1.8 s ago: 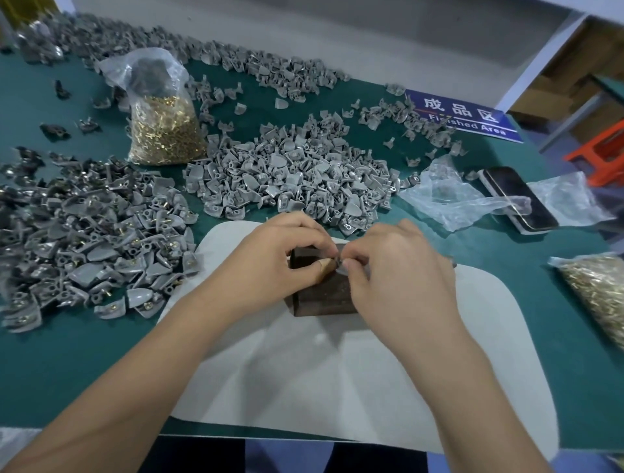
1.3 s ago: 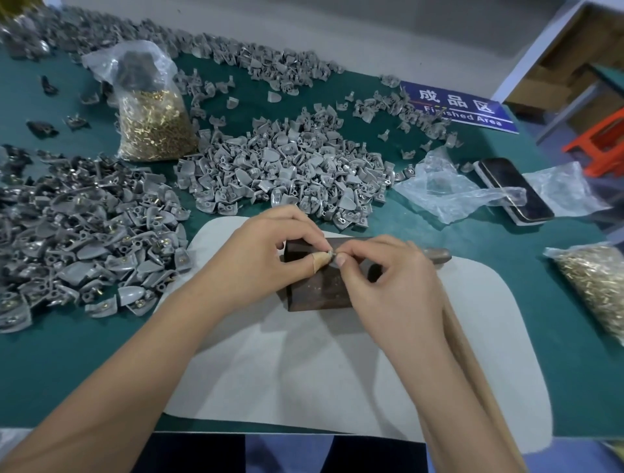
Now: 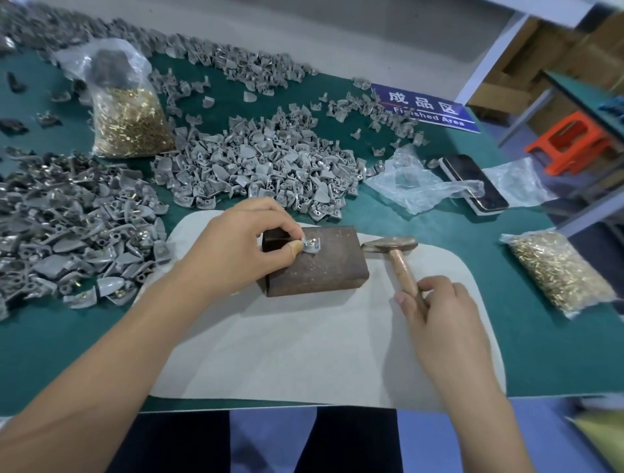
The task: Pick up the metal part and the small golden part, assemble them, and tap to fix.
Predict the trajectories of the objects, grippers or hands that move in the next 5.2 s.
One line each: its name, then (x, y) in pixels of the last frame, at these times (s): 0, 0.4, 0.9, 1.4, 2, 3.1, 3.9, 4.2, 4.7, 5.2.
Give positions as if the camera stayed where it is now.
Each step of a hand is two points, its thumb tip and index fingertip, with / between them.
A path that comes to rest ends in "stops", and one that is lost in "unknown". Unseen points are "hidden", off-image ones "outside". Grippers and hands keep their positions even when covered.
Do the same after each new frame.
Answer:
wooden-handled hammer: (410, 289) (386, 256) (373, 260) (392, 249) (363, 254) (376, 245) (377, 254) (367, 261) (372, 250) (417, 273)
right hand: (405, 296)/(421, 293) (393, 257)/(374, 272) (382, 261)/(359, 270) (388, 257)/(375, 256) (360, 251)/(351, 239) (367, 244)/(359, 228) (369, 249)/(358, 239) (359, 260)/(350, 241) (362, 250)/(355, 226) (412, 275)/(405, 240)

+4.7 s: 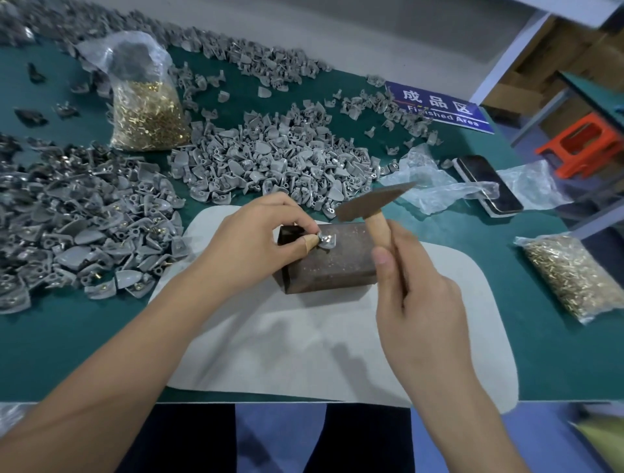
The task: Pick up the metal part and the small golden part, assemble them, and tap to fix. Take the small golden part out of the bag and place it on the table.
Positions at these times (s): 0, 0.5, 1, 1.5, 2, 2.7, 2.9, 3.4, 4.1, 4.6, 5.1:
wooden-handled hammer: (385, 249) (428, 273) (423, 276) (423, 276) (423, 276) hidden hidden hidden hidden hidden hidden
small grey metal part: (327, 241) (327, 241) (327, 250) (243, 230) (32, 214) hidden hidden hidden hidden hidden hidden
open plastic bag of golden rivets: (144, 99) (144, 99) (144, 99) (144, 99) (144, 99) (132, 103) (138, 110) (147, 116) stops
left hand: (315, 238)/(317, 233) (316, 237)/(319, 235) (317, 246)/(319, 241) (228, 231)/(228, 228) (61, 200)/(49, 202) (109, 47)/(81, 64) (114, 77)/(86, 81) (112, 79)/(103, 93) (92, 66)/(94, 85) (79, 60)/(87, 76) (79, 63)/(81, 72)
right hand: (384, 249)/(375, 225) (427, 275)/(421, 240) (371, 265)/(370, 250) (260, 210)/(251, 209) (89, 182)/(84, 194) (134, 64)/(124, 73) (135, 89)/(106, 74) (145, 109)/(123, 83) (138, 118)/(119, 88) (137, 117)/(115, 85) (135, 113)/(120, 82)

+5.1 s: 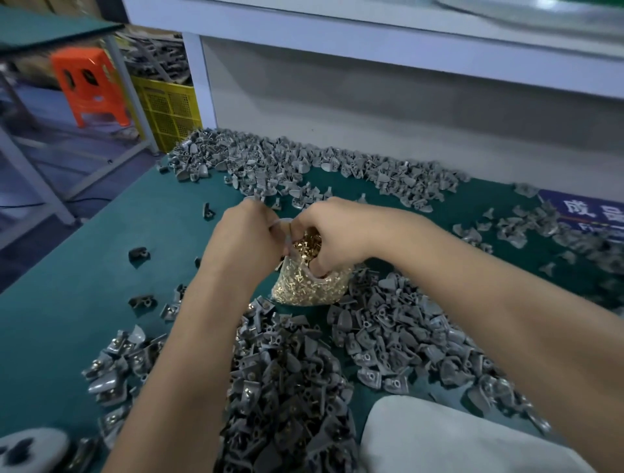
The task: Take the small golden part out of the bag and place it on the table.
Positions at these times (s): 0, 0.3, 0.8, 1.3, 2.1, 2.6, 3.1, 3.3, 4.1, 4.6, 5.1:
handful of golden rivets: hidden hidden hidden hidden hidden (294, 239) hidden hidden hidden (300, 215) (346, 340)
left hand: (264, 228)/(272, 247) (271, 224)/(280, 245) (271, 225)/(283, 247) (265, 231)/(269, 247) (277, 229)/(271, 250) (276, 232)/(271, 247) (270, 229)/(270, 249) (270, 225)/(281, 244) (267, 216)/(277, 231) (267, 189)/(270, 217) (260, 177)/(307, 193)
right hand: (305, 273)/(290, 235) (308, 269)/(293, 234) (307, 260)/(290, 231) (312, 249)/(289, 235) (294, 260)/(288, 231) (290, 247)/(299, 246) (282, 228)/(309, 244) (286, 228)/(312, 245) (280, 218)/(308, 237) (287, 215)/(311, 234) (310, 247)/(343, 270)

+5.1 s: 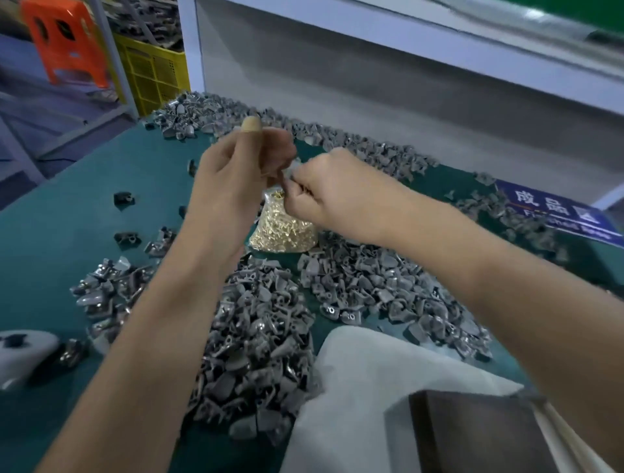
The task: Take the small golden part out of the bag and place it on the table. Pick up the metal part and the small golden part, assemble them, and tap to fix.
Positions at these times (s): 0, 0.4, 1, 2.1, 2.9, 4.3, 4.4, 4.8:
handful of golden rivets: (312, 275) (346, 386) hidden (350, 415) outside (397, 445) (405, 451) (405, 440)
dark metal block: (480, 439) (480, 439) (480, 439) (480, 439) (480, 439) (493, 466) (493, 466) outside
left hand: (247, 121)/(287, 140) (318, 328)/(323, 331) (344, 378)/(327, 368) (302, 366)/(300, 363) (339, 417)/(347, 406) (419, 452)/(424, 445) (428, 465)/(431, 439) (430, 453)/(438, 446)
right hand: (286, 191)/(312, 208) (329, 376)/(362, 389) (332, 419)/(348, 403) (355, 415)/(365, 403) (437, 429)/(422, 423) outside/(523, 431) outside/(520, 432) outside/(523, 431)

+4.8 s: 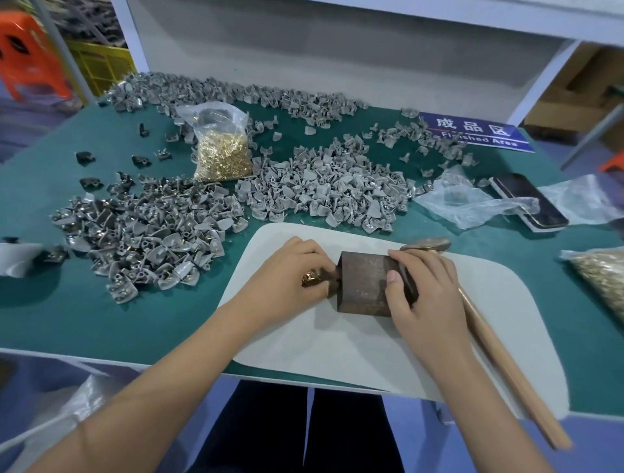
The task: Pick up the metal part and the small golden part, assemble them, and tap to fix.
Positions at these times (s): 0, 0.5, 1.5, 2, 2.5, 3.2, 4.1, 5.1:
handful of golden rivets: (312, 278) (297, 278) (276, 274) (292, 272) stops
pile of grey parts with golden rivets: (151, 231) (151, 231) (151, 231) (151, 231) (151, 226) (141, 228) (133, 226) (156, 222)
left hand: (332, 285)/(335, 277) (277, 236)/(297, 232) (258, 227)/(268, 231) (258, 217)/(263, 212) (246, 220)/(222, 191) (213, 209)/(204, 201) (225, 193)/(219, 183) (332, 171)/(332, 158)
right hand: (396, 274)/(393, 256) (394, 272)/(392, 254) (276, 297)/(280, 297) (309, 257)/(309, 254) (311, 208)/(308, 208) (308, 219)/(305, 219) (304, 221)/(301, 222) (359, 178)/(364, 176)

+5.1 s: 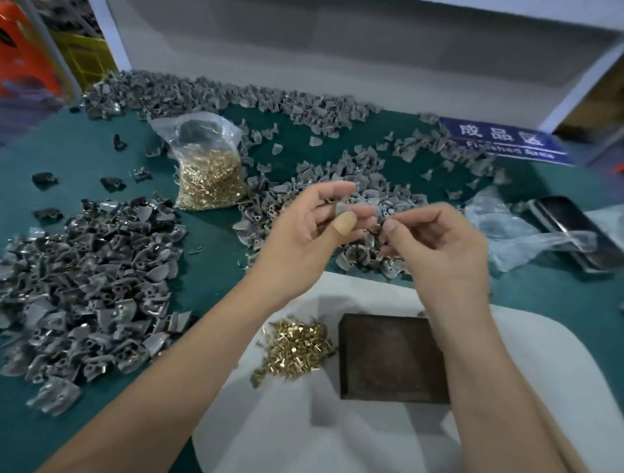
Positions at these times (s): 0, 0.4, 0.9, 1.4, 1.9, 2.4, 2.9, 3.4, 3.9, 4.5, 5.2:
wooden-handled hammer: (502, 361) (502, 361) (502, 361) (502, 361) (502, 361) (502, 361) (502, 361) (502, 361) (546, 337) (476, 398) (471, 389)
small grey metal part: (343, 210) (353, 234) (341, 229) (359, 237) (356, 248) (357, 241) (375, 261) (423, 339) (402, 357) (399, 359) (396, 357)
small golden rivet: (381, 227) (381, 228) (382, 223) (369, 236) (359, 246) (360, 239) (377, 259) (424, 338) (403, 356) (400, 357) (397, 355)
left hand: (351, 213)/(351, 192) (359, 235)/(364, 215) (345, 228)/(345, 214) (350, 236)/(354, 224) (351, 249)/(360, 235) (351, 246)/(355, 235) (369, 263)/(378, 254) (414, 345)/(416, 331) (401, 354)/(395, 349) (392, 355)/(390, 352) (386, 355)/(386, 353)
right hand: (388, 221)/(395, 220) (385, 224)/(387, 221) (386, 226)/(385, 216) (377, 237)/(374, 235) (367, 250)/(364, 249) (367, 245)/(359, 248) (383, 265)/(379, 273) (458, 343)/(453, 323) (565, 359)/(540, 362) (494, 442)/(466, 371) (485, 414)/(462, 353)

